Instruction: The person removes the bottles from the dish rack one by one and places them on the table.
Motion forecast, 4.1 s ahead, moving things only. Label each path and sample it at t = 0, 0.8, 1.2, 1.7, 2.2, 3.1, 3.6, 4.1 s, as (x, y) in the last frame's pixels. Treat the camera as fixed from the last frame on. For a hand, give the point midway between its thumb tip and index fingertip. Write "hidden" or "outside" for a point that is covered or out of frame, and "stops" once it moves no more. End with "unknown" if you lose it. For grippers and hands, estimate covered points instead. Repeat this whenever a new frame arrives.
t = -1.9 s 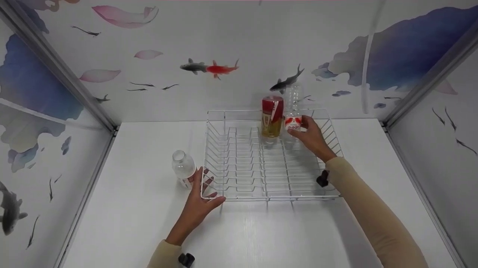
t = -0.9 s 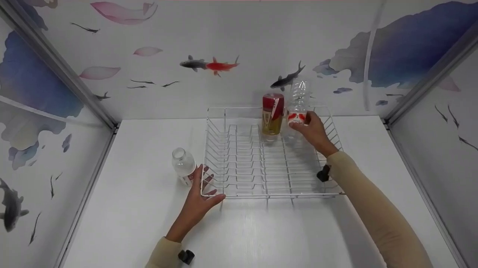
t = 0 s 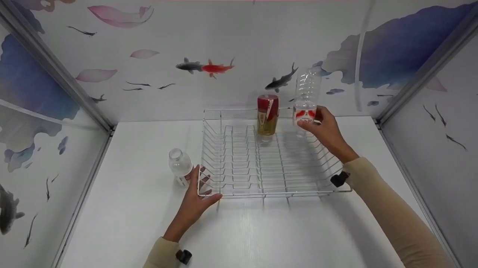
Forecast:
clear plastic bottle with red and white label: (306, 102) (310, 109) (313, 114) (317, 118) (315, 121) (301, 134) (294, 142) (291, 148)
right hand: (307, 116) (311, 124) (315, 128) (319, 132) (321, 135) (312, 146) (305, 154) (303, 159)

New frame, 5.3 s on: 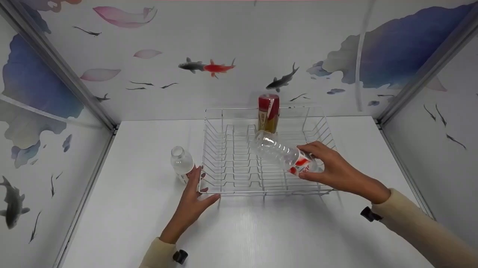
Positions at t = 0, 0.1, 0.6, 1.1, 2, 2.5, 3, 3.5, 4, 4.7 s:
clear plastic bottle with red and white label: (286, 156) (286, 157) (283, 160) (282, 163) (276, 171) (272, 176) (267, 180) (265, 182) (266, 185) (267, 188)
left hand: (215, 179) (215, 179) (213, 180) (216, 181) (231, 180) (236, 180) (242, 181) (249, 183) (259, 187) (264, 190)
right hand: (300, 164) (300, 164) (298, 167) (297, 170) (294, 175) (292, 178) (291, 182) (289, 183) (288, 186) (287, 190)

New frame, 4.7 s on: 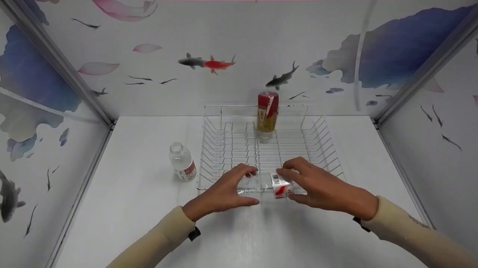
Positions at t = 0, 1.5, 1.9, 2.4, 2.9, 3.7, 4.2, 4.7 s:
clear plastic bottle with red and white label: (265, 185) (267, 191) (266, 191) (265, 192) (261, 191) (255, 192) (247, 192) (232, 188)
left hand: (263, 187) (268, 194) (266, 194) (264, 196) (259, 196) (254, 198) (247, 199) (232, 195)
right hand: (285, 187) (283, 191) (285, 188) (291, 172) (293, 165) (298, 153) (297, 145) (295, 136)

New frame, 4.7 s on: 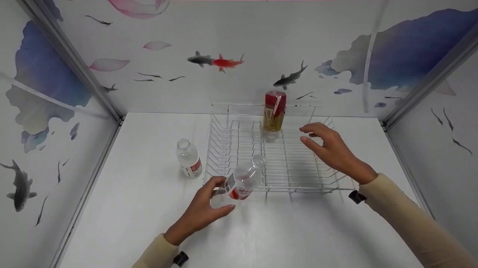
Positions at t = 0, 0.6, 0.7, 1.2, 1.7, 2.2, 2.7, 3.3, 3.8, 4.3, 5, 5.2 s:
clear plastic bottle with red and white label: (238, 185) (218, 180) (214, 179) (195, 177) (178, 175) (172, 175) (176, 175) (171, 172) (165, 156) (165, 150) stops
left hand: (237, 192) (219, 187) (216, 186) (198, 185) (183, 183) (177, 181) (182, 180) (177, 177) (172, 163) (171, 157) (170, 155) (166, 161)

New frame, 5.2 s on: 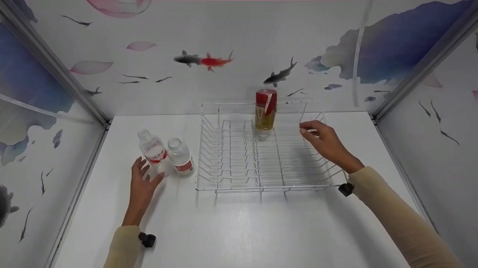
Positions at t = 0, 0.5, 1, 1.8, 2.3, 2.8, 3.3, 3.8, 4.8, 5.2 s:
left hand: (157, 165) (149, 183) (159, 190) (181, 182) (194, 181) (203, 177) (208, 173) (212, 171) stops
right hand: (303, 130) (302, 129) (300, 128) (300, 125) (297, 124) (292, 122) (286, 123) (282, 123) (277, 121) (277, 119)

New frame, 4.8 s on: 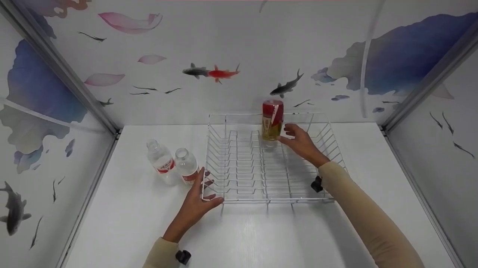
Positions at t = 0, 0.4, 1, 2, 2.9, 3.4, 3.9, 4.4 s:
bottle with red and gold label: (272, 123) (272, 123) (271, 123) (279, 118) (291, 119) (292, 126) (292, 133) (293, 139)
right hand: (284, 132) (284, 130) (278, 129) (280, 124) (292, 126) (295, 134) (296, 141) (296, 147)

